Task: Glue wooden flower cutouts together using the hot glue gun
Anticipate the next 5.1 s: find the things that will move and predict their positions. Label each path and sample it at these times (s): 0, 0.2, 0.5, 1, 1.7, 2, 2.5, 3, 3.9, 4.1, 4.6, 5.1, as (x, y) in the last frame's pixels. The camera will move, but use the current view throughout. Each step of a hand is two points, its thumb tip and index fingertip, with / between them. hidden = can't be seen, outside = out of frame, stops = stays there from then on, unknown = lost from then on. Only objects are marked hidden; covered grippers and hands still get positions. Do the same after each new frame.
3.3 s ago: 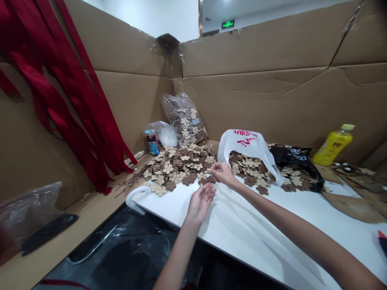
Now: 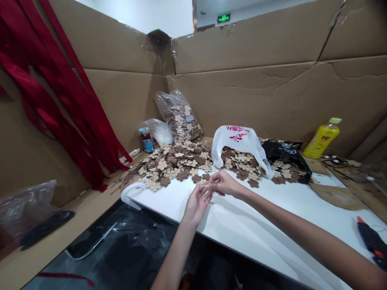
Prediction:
light wooden flower cutout: (209, 184) (209, 193) (205, 185) (195, 188) hidden hidden hidden hidden hidden hidden hidden hidden
left hand: (201, 183)/(207, 183) (204, 185)/(206, 182) (202, 188)/(202, 184) (195, 191)/(195, 188) (194, 182)/(199, 181) (196, 178)/(197, 176) (193, 181)/(194, 178) (187, 178)/(191, 176) (187, 176)/(189, 175) (181, 181)/(184, 179) (179, 181)/(182, 179) (182, 166)/(184, 162)
right hand: (206, 187)/(211, 190) (209, 202)/(215, 204) (205, 174)/(205, 180) (193, 173)/(189, 174) (196, 173)/(199, 175) (201, 195)/(203, 197) (181, 165)/(180, 180) unknown

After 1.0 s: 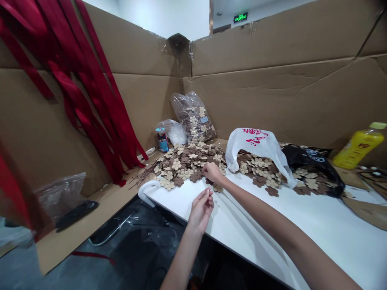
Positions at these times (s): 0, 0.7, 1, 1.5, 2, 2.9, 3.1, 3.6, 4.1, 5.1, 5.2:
left hand: (210, 192)/(210, 189) (209, 183)/(214, 182) (211, 180)/(212, 178) (208, 182)/(209, 179) (202, 178)/(206, 177) (202, 177)/(204, 176) (196, 182)/(199, 180) (194, 181)/(197, 179) (196, 166)/(199, 162) (199, 175)/(206, 174) (198, 171)/(203, 167)
right hand: (206, 174)/(202, 174) (212, 174)/(214, 177) (216, 198)/(218, 200) (195, 165)/(195, 180) unknown

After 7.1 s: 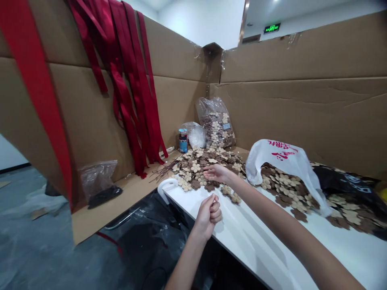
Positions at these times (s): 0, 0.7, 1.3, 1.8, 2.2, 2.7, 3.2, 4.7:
left hand: (216, 193)/(216, 201) (205, 191)/(205, 197) (209, 189)/(209, 196) (207, 189)/(208, 196) (209, 190)/(210, 196) (212, 190)/(213, 196) (217, 179)/(226, 178) outside/(384, 240)
right hand: (207, 169)/(205, 170) (198, 166)/(201, 170) (208, 165)/(207, 168) (212, 161)/(208, 160) (202, 160)/(208, 167) (212, 159)/(215, 165) (224, 196)/(233, 201) unknown

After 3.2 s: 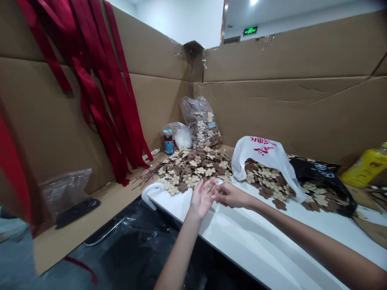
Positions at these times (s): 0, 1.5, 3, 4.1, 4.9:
left hand: (204, 181)/(212, 179) outside/(344, 225) unknown

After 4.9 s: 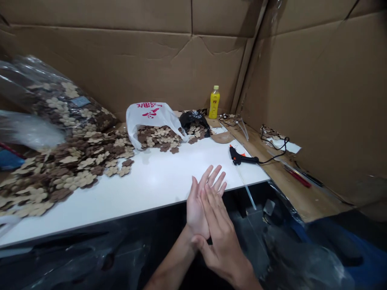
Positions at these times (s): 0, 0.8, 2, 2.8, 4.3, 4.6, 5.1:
left hand: (196, 176)/(214, 165) (183, 163)/(199, 148) (212, 176)/(216, 168) (155, 177)/(184, 161) (144, 174)/(180, 157) (150, 183)/(188, 165) (156, 189)/(193, 176)
right hand: (194, 237)/(203, 193) (188, 270)/(202, 202) (217, 191)/(217, 172) (186, 182)/(188, 178) (204, 173)/(201, 182) (219, 164)/(210, 172) (199, 172)/(194, 179)

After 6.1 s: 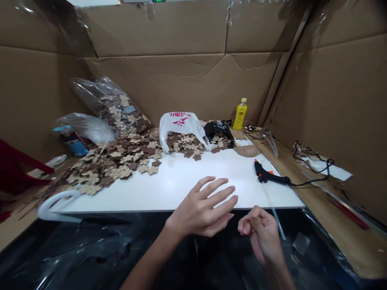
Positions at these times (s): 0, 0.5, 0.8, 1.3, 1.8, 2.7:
left hand: (228, 219)/(243, 206) (231, 212)/(238, 211) (224, 199)/(212, 213) (213, 188)/(206, 206) (200, 179)/(196, 198) (195, 170)/(191, 188)
right hand: (249, 214)/(249, 225) (229, 226)/(233, 226) (235, 212)/(238, 223) (229, 214)/(229, 216) (241, 198)/(241, 217) (240, 229)/(240, 235)

